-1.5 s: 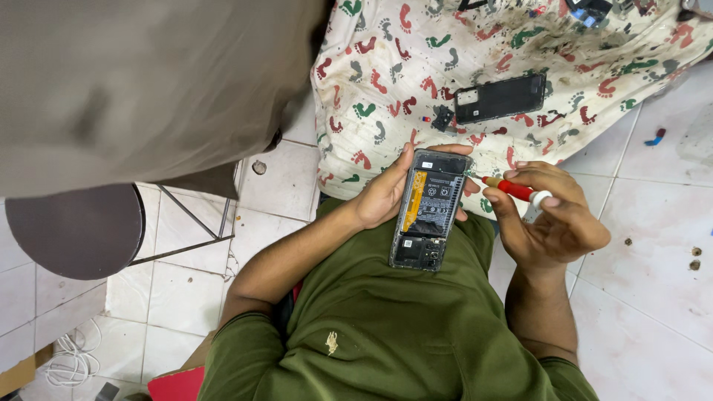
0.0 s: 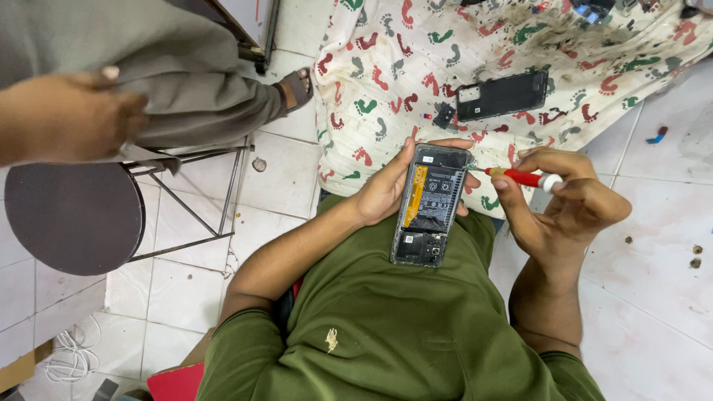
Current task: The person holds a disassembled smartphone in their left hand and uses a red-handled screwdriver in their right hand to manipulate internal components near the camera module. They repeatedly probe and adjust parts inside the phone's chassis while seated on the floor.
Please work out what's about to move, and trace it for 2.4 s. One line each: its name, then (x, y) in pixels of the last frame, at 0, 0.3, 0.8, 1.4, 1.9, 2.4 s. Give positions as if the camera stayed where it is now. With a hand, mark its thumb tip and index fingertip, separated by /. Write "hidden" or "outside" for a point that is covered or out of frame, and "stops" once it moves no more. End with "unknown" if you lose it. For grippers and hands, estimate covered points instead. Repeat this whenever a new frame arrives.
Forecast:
right hand: (495, 181)/(565, 188) (498, 183)/(572, 183) (491, 193)/(555, 187) (498, 181)/(569, 175) (499, 189)/(563, 179) (500, 175)/(562, 163)

